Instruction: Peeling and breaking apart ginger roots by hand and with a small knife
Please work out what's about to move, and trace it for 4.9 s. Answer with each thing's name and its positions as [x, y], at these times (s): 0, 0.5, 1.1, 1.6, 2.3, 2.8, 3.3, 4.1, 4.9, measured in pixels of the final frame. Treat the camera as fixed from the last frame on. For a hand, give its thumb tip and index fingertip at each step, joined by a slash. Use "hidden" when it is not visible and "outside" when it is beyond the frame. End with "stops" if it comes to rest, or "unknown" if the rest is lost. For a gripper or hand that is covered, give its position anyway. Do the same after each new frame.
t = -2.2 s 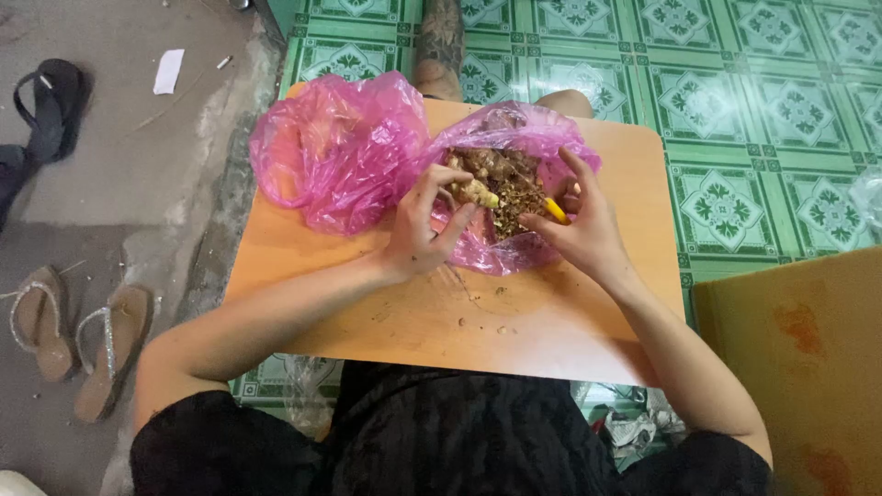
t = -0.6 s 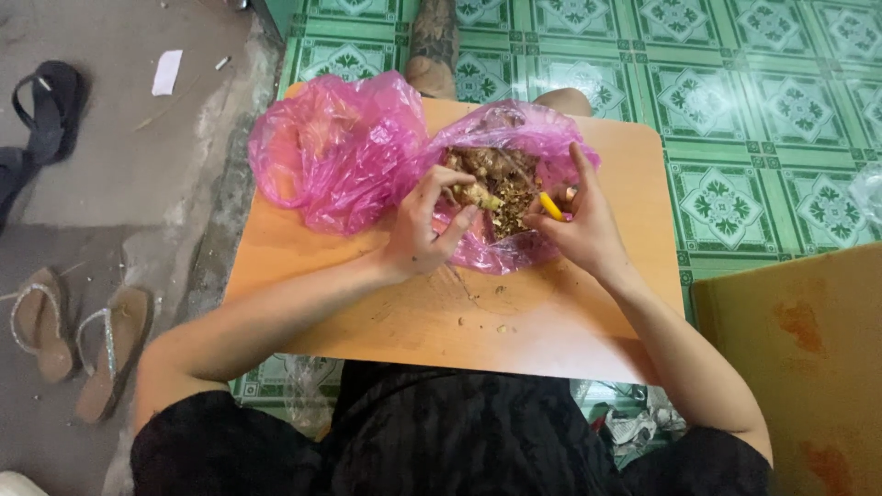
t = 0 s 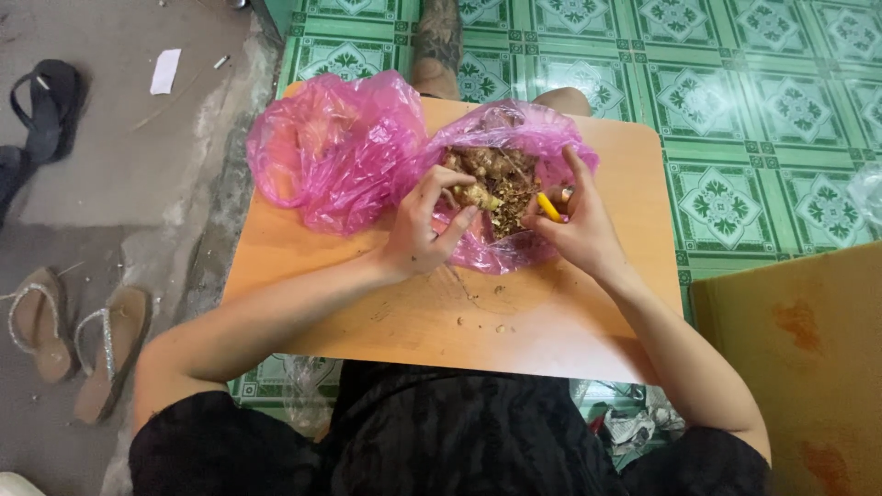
partly peeled ginger piece: [477, 197] [479, 194] [478, 192] [478, 189] [467, 176] [469, 179] [479, 185] [478, 187] [477, 192]
small yellow-handled knife: [537, 194] [534, 196] [536, 190] [536, 192] [533, 187] [529, 193] [527, 196] [508, 200] [510, 194]
left hand: [477, 204]/[475, 181] [475, 204]/[476, 179] [474, 200]/[473, 176] [472, 195]/[481, 175] [466, 187]/[458, 167] [475, 195]/[460, 166] [484, 205]/[476, 175] [482, 200]/[475, 172] [484, 204]/[475, 185]
right hand: [524, 227]/[572, 145] [529, 222]/[571, 149] [529, 222]/[575, 148] [529, 223]/[573, 151] [524, 219]/[572, 147] [536, 200]/[574, 142] [530, 200]/[547, 142] [514, 216]/[503, 174] [515, 212]/[515, 171]

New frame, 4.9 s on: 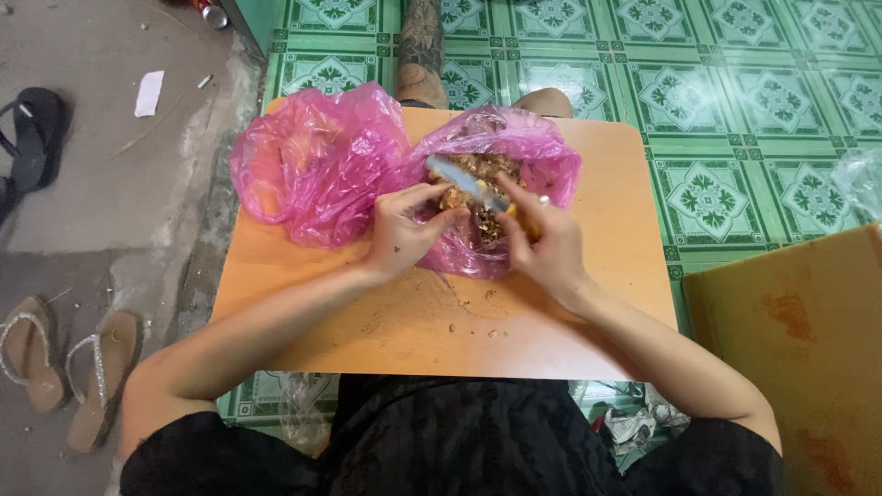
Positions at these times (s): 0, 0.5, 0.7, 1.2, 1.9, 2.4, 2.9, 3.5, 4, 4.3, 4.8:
right hand: [499, 216]/[496, 176] [507, 216]/[493, 172] [503, 218]/[489, 175] [488, 222]/[483, 177] [495, 222]/[486, 179] [491, 221]/[474, 189] [492, 224]/[476, 200] [513, 206]/[508, 157] [501, 222]/[489, 177] [494, 224]/[482, 181] [507, 201]/[505, 157]

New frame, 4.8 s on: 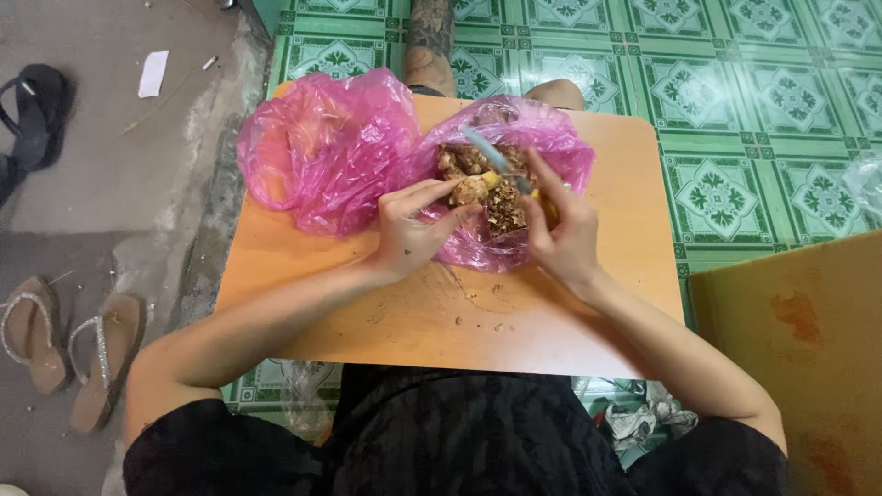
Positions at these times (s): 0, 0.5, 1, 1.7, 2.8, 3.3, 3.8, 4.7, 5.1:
small yellow-handled knife: [521, 182] [502, 204] [514, 187] [519, 185] [502, 202] [517, 186] [500, 197] [499, 200] [531, 167]
right hand: [520, 195]/[521, 150] [510, 218]/[498, 169] [522, 202]/[517, 158] [522, 196]/[525, 148] [508, 212]/[500, 155] [523, 201]/[540, 131] [505, 211]/[525, 146] [503, 211]/[508, 147] [533, 181]/[567, 122]

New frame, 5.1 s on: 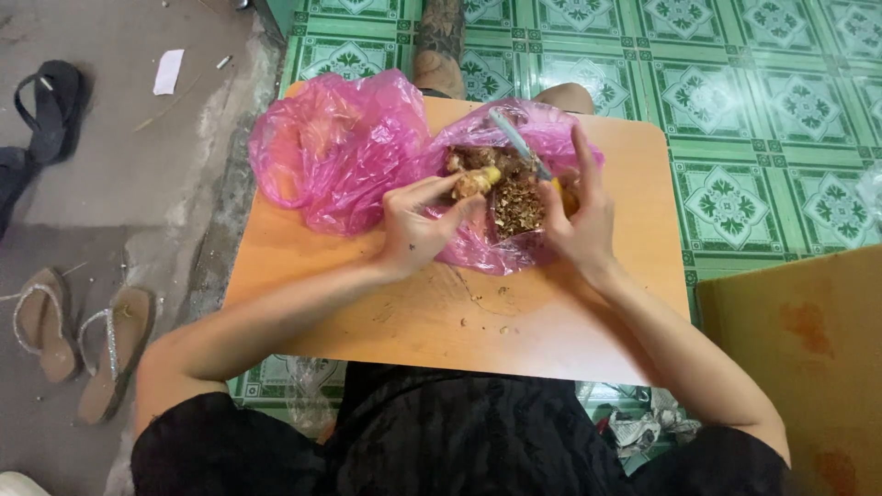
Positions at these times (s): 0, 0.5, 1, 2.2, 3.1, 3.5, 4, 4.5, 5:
partly peeled ginger piece: [475, 182] [476, 181] [477, 182] [475, 184] [479, 187] [492, 202] [478, 183] stops
small yellow-handled knife: [540, 169] [512, 202] [535, 174] [506, 199] [507, 204] [551, 171] [507, 202] [507, 201] [523, 188]
left hand: [478, 197]/[467, 179] [478, 193]/[466, 173] [480, 197]/[469, 179] [481, 196]/[471, 179] [483, 202]/[475, 183] [492, 222]/[485, 198] [480, 200]/[472, 179] stops
right hand: [542, 183]/[577, 125] [523, 213]/[520, 158] [532, 189]/[569, 129] [511, 217]/[530, 153] [514, 216]/[515, 164] [547, 178]/[578, 124] [514, 216]/[518, 162] [512, 210]/[537, 148] [530, 204]/[555, 148]

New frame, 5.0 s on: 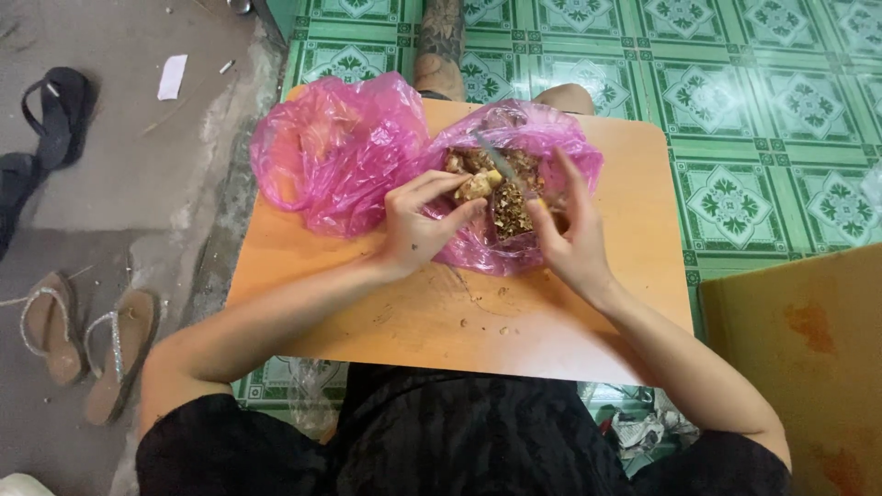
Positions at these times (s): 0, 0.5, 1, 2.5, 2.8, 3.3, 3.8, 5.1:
small yellow-handled knife: [522, 189] [507, 201] [502, 204] [504, 205] [519, 194] [523, 195] [523, 197] [517, 202]
right hand: [529, 204]/[553, 148] [511, 211]/[538, 148] [511, 221]/[510, 171] [510, 221]/[500, 188] [522, 206]/[513, 165] [528, 203]/[517, 170] [532, 207]/[522, 165] [524, 213]/[510, 181]

